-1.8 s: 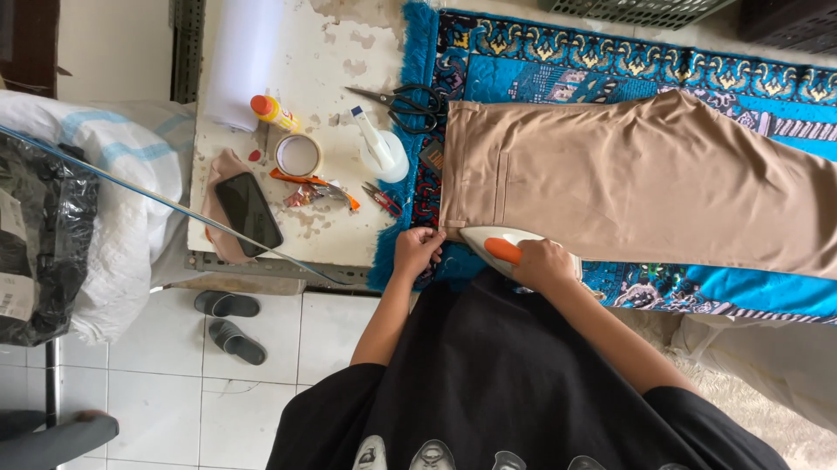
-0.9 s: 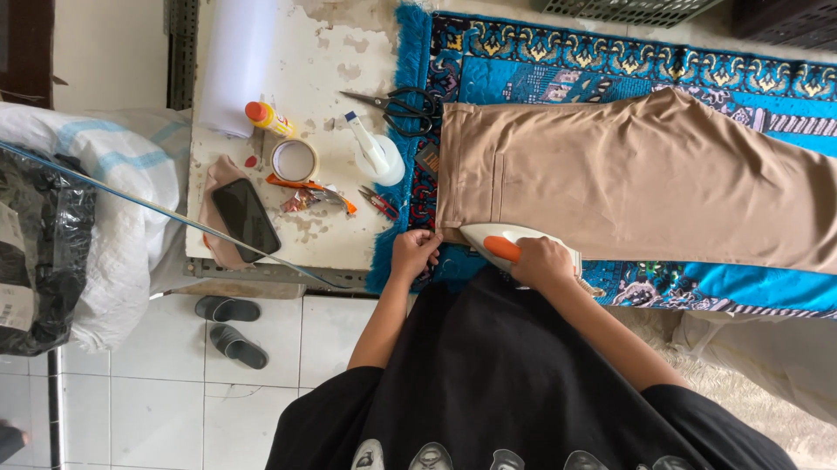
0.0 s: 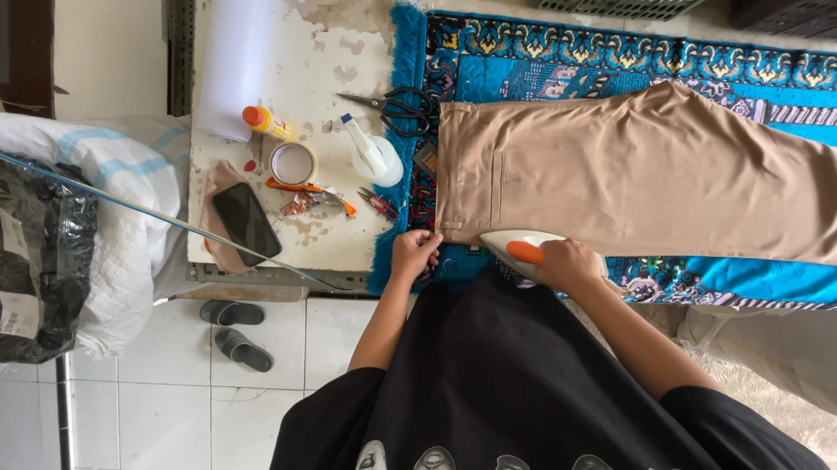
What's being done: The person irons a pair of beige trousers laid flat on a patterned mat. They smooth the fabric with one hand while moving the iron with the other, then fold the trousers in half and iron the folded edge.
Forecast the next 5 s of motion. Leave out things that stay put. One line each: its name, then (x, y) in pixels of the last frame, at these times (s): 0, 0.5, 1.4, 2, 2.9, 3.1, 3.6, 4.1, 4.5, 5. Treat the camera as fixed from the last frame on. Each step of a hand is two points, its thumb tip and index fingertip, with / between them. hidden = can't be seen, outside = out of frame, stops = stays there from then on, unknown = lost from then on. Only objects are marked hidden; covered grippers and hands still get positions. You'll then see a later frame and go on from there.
white and orange iron: (536, 256) (541, 258) (523, 228) (534, 225) (528, 219) (536, 185) (516, 201) (512, 224) (499, 219) (486, 219)
right hand: (536, 267)/(542, 256) (542, 269)/(548, 257) (534, 240)/(529, 234) (546, 233)/(541, 228) (537, 229)/(535, 221) (537, 183)/(548, 168) (520, 203)/(523, 188) (519, 230)/(521, 220) (505, 220)/(514, 213) (478, 216)/(489, 225)

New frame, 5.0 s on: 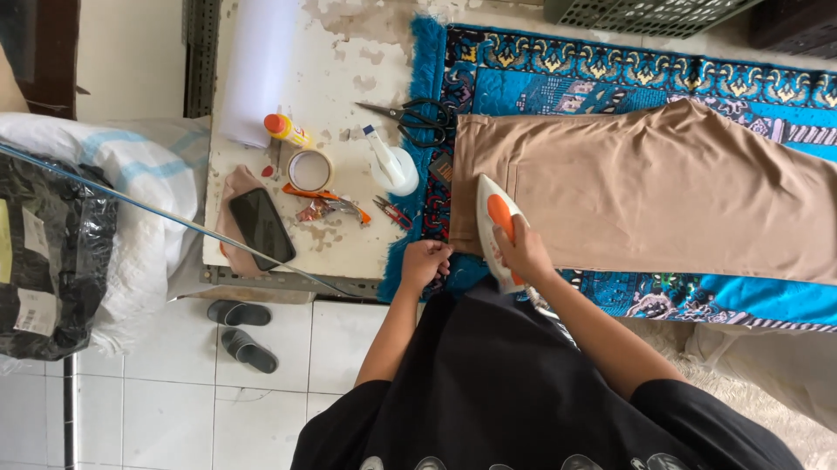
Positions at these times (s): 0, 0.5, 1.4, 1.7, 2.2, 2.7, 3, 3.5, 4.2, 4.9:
white and orange iron: (501, 231) (498, 240) (494, 229) (496, 181) (502, 200) (508, 241) (525, 177) (516, 236) (484, 204) (445, 212)
left hand: (449, 251)/(448, 248) (450, 249)/(448, 247) (449, 250)/(449, 246) (452, 247)/(450, 249) (452, 247)/(449, 250) (451, 249)/(450, 249) (452, 247)/(448, 250) (452, 247)/(450, 249) (446, 251)/(449, 249) (431, 253)/(429, 250)
right hand: (494, 228)/(504, 237) (492, 233)/(504, 236) (487, 221)/(506, 230) (488, 163)/(510, 171) (495, 190)/(515, 194) (498, 242)/(518, 239) (520, 165)/(539, 168) (511, 229)/(518, 237) (471, 183)/(486, 189) (430, 189)/(437, 213)

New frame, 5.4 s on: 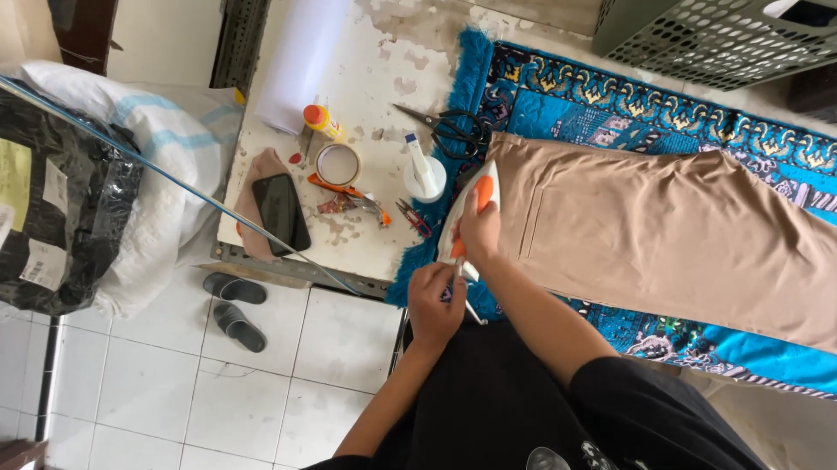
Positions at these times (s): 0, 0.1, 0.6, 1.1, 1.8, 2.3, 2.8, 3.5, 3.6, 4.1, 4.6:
white and orange iron: (472, 215) (477, 202) (480, 197) (477, 217) (419, 275) (380, 249) stops
beige trousers: (680, 236) (680, 239) (681, 241) (683, 240) (680, 245) (680, 244) (690, 243) (750, 262) (756, 261) (771, 266) (760, 286)
left hand: (459, 274)/(459, 274) (443, 275)/(445, 271) (410, 289)/(421, 306) (411, 296)/(422, 313) (408, 292)/(413, 300) (406, 276)/(388, 268) (422, 307)/(415, 311) (527, 251)/(516, 250) (530, 250)/(522, 247) (524, 239)/(526, 229) (531, 285)/(530, 272)
right hand: (470, 188)/(469, 209) (481, 169)/(478, 190) (479, 166)/(478, 187) (474, 188)/(476, 208) (412, 311)/(418, 289) (401, 277)/(386, 268) (519, 293)/(518, 289) (785, 334)/(757, 335) (812, 326)/(781, 332) (812, 333)/(829, 338) (822, 365)/(831, 360)

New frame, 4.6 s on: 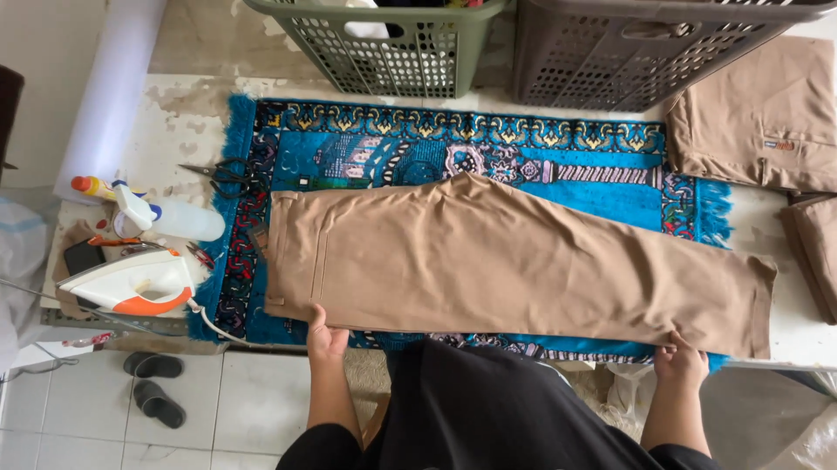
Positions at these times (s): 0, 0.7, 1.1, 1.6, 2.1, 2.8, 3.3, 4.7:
beige trousers: (510, 264) (509, 265) (509, 279) (505, 282) stops
left hand: (311, 300)/(322, 290) (395, 213)/(405, 179) (394, 236)/(408, 222) (414, 249)/(407, 228) (488, 258)/(493, 234) (486, 272)/(492, 245) (396, 231)/(374, 213) (335, 225)/(291, 211)
right hand: (662, 340)/(675, 332) (529, 219)/(525, 176) (530, 231)/(529, 232) (518, 267)/(515, 243) (519, 255)/(527, 223) (601, 239)/(631, 216) (490, 245)/(494, 217) (494, 246)/(497, 219)

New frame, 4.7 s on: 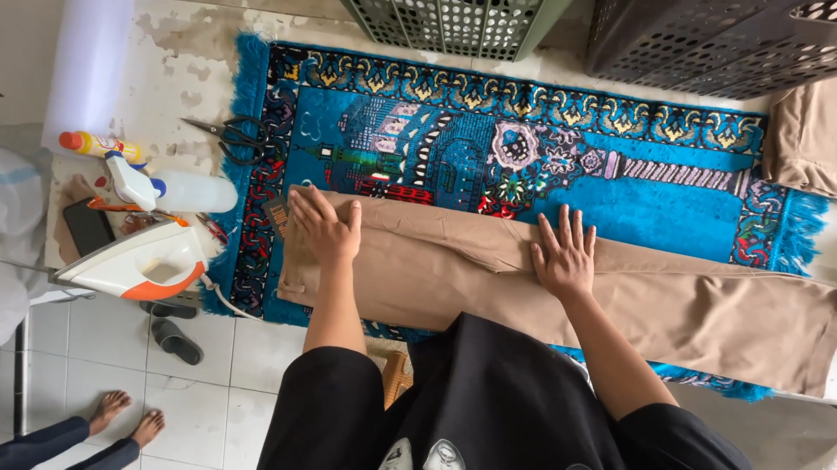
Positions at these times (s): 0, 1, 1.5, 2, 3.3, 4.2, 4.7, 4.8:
white and orange iron: (139, 262) (139, 262) (139, 262) (139, 262) (139, 260) (479, 267) (588, 279) (581, 277)
left hand: (357, 205)/(308, 188) (522, 247)/(509, 208) (362, 232)/(348, 212) (365, 237)/(336, 220) (165, 280)/(150, 287) (500, 271)/(468, 278) (598, 244)/(574, 269) (536, 224)/(518, 225)
right hand: (533, 245)/(540, 214) (592, 237)/(622, 209) (572, 239)/(589, 211) (556, 325)/(569, 300) (465, 323)/(482, 298) (524, 344)/(529, 304) (586, 302)/(629, 255) (579, 294)/(613, 246)

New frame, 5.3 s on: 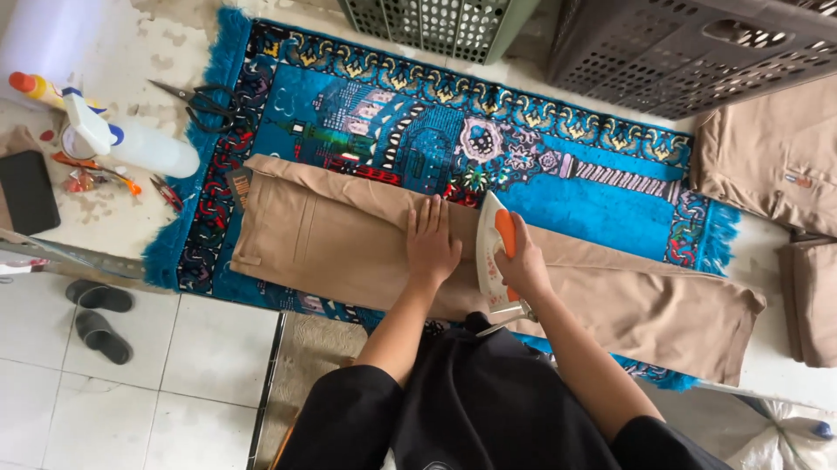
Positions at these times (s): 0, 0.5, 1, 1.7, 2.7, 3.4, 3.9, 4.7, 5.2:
white and orange iron: (498, 252) (500, 249) (504, 243) (512, 228) (542, 235) (576, 244) (605, 241) (682, 277) (719, 261)
left hand: (455, 238)/(446, 202) (465, 233)/(461, 201) (465, 236)/(461, 202) (474, 244)/(481, 211) (497, 244)/(493, 209) (502, 247)/(495, 209) (499, 248)/(494, 210) (501, 245)/(494, 207) (502, 246)/(505, 215)
right hand: (499, 252)/(512, 213) (501, 246)/(515, 209) (505, 243)/(521, 207) (512, 229)/(531, 194) (541, 236)/(564, 204) (577, 247)/(601, 217) (610, 242)/(636, 216) (701, 278)/(722, 252) (726, 261)/(742, 230)

